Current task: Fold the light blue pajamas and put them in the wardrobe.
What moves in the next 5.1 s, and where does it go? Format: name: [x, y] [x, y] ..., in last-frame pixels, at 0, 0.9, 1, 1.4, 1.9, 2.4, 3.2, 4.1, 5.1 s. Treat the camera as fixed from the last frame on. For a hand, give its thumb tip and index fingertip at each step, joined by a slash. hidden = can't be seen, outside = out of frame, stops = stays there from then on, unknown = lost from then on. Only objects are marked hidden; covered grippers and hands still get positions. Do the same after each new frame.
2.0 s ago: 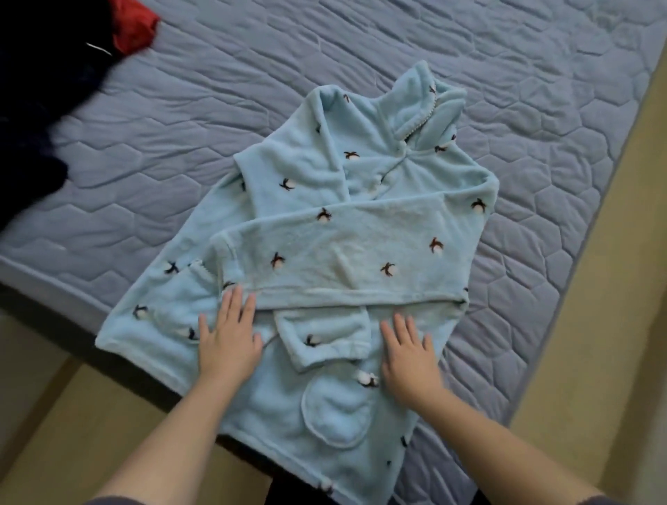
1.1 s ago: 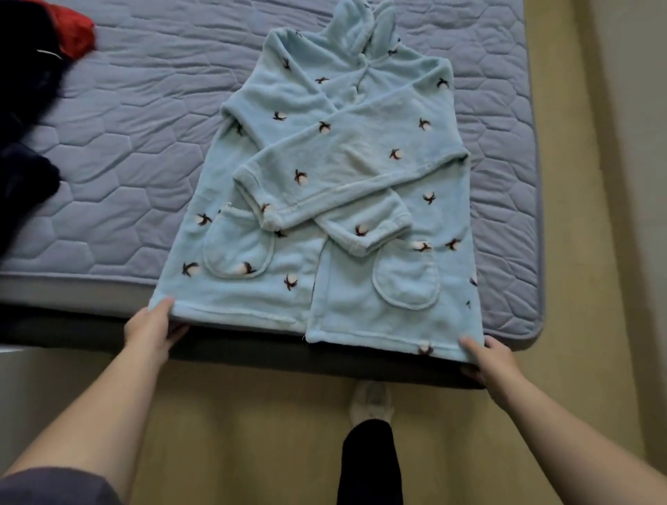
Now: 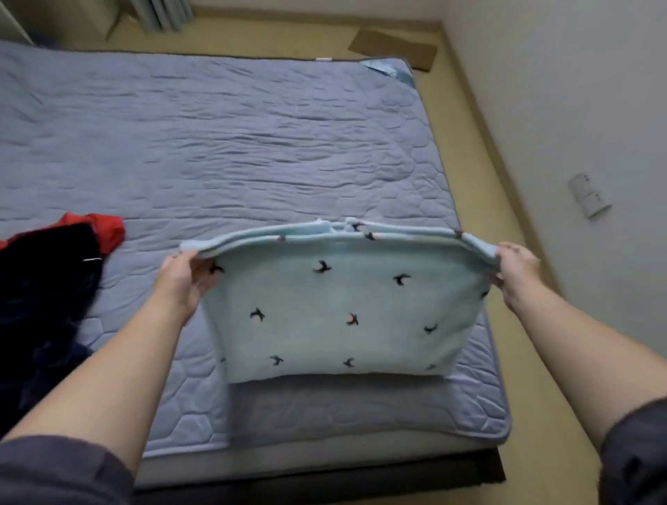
light blue patterned pajama top: [342, 302] [336, 314] [337, 349] [337, 389] [331, 382] [330, 372] [330, 371] [333, 378] [287, 196]
left hand: [199, 250]/[203, 243] [271, 376]/[279, 354] [270, 426]/[278, 401] [275, 386]/[272, 383] [270, 311]/[262, 315] [324, 330]/[321, 307] [283, 421]/[272, 394] [327, 435]/[329, 432] [201, 204]/[216, 217]
right hand: [492, 252]/[496, 242] [398, 372]/[387, 351] [401, 415]/[389, 392] [391, 382]/[394, 383] [391, 305]/[390, 307] [340, 330]/[338, 306] [368, 418]/[362, 390] [320, 316]/[317, 288] [372, 174]/[367, 167]

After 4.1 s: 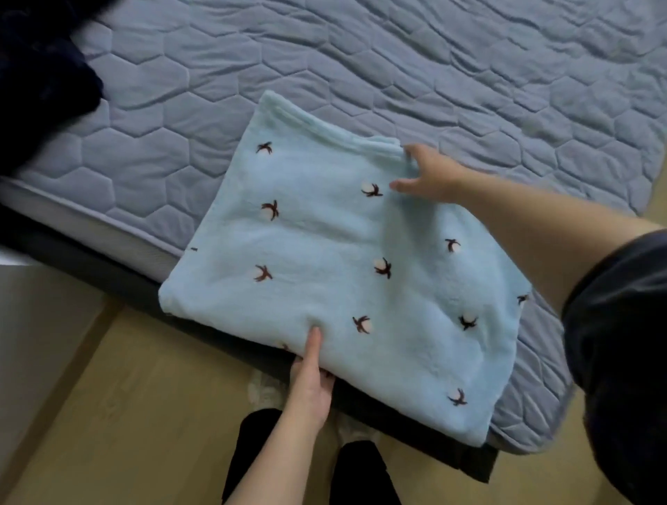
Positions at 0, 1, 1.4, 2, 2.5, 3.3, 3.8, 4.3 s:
light blue patterned pajama top: [360, 269] outside [383, 266] [373, 265] [370, 271] [366, 273] [362, 276] [370, 275]
left hand: [321, 325]/[323, 322] outside [292, 250]/[277, 265] [301, 218]/[300, 217] [303, 213]/[303, 213] [333, 251]/[329, 209] [327, 243]/[318, 201] [316, 235]/[292, 189]
right hand: [388, 183]/[403, 148] outside [494, 352]/[487, 338] [467, 289]/[471, 271] [455, 282]/[457, 269] [357, 260]/[358, 225] [438, 249]/[452, 223] [507, 273]/[491, 270]

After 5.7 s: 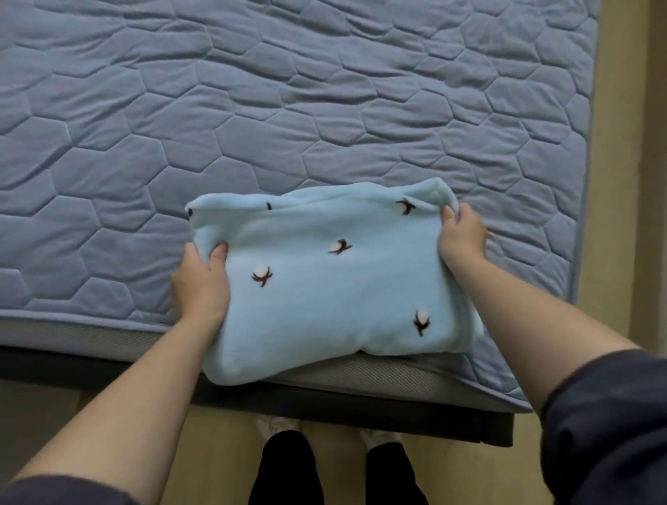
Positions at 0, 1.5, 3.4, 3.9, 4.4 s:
left hand: [218, 242]/[211, 257] [208, 283]/[224, 280] unknown
right hand: [447, 207]/[447, 220] [478, 275]/[461, 282] unknown

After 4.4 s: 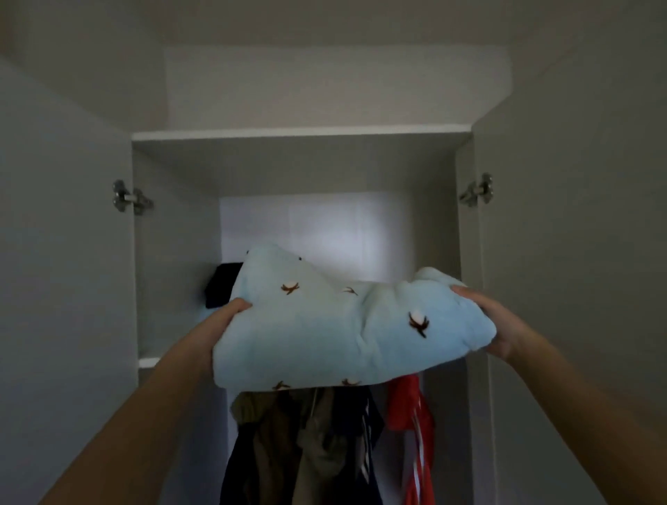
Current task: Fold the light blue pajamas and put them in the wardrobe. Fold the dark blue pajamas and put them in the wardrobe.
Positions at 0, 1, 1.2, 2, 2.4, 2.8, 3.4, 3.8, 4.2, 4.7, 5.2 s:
light blue patterned pajama top: [344, 328] [339, 314] [338, 309] [330, 298] [333, 294] [334, 302] [334, 303] [334, 303] [331, 297] [316, 288] hidden
left hand: [251, 310]/[257, 318] [288, 297]/[278, 297] [294, 292]/[278, 287] [314, 313]/[314, 291] [321, 303]/[314, 289] [320, 288]/[312, 286] [313, 287]/[299, 287] [312, 287]/[299, 286] [310, 277]/[305, 280] [391, 279]/[390, 281] outside
right hand: [452, 293]/[435, 292] [382, 301]/[389, 300] [382, 302]/[389, 284] [345, 317]/[342, 291] [382, 311]/[379, 294] [335, 290]/[335, 287] [356, 293]/[363, 296] [361, 299]/[373, 298] [358, 283]/[360, 278] [409, 309]/[402, 298] outside

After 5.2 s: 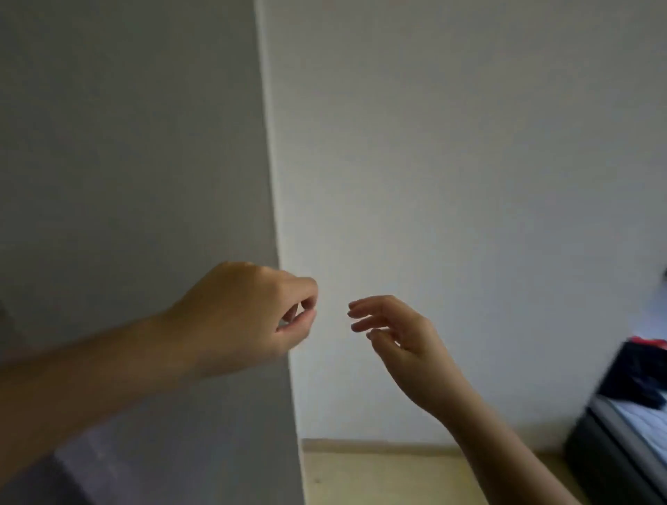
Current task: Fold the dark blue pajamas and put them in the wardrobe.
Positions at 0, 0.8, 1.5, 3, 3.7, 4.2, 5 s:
dark blue velvet pajama top: [638, 373] [638, 373] [638, 373] outside outside outside outside
left hand: [296, 309]/[285, 308] outside outside outside outside outside outside
right hand: [367, 330]/[333, 316] outside outside outside outside outside outside

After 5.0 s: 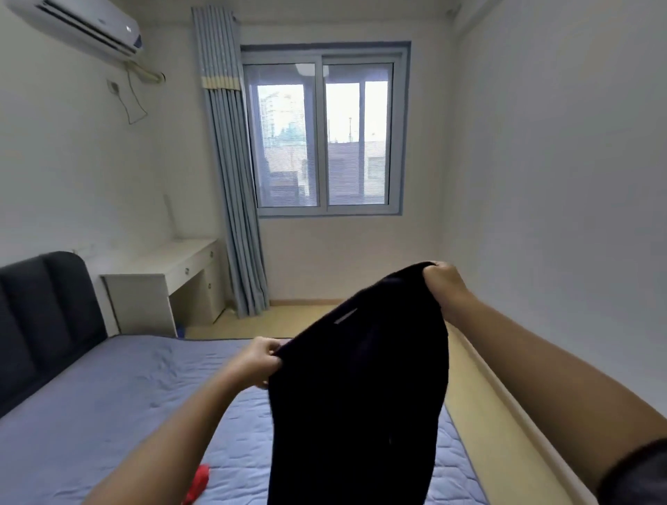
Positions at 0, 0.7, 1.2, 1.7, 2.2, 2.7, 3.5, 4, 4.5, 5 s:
dark blue velvet pajama top: [360, 401] [308, 407] [315, 393] [339, 390] [345, 417] [368, 403] outside outside outside outside
left hand: [286, 362]/[293, 365] [257, 274]/[258, 276] [241, 281]/[244, 286] [253, 286]/[254, 284] [263, 291]/[262, 301] [238, 271]/[244, 277] outside outside outside outside
right hand: [423, 280]/[407, 281] [414, 335]/[389, 336] [412, 286]/[417, 279] [461, 278]/[464, 271] [457, 311]/[466, 327] [480, 260]/[480, 268] outside outside outside outside

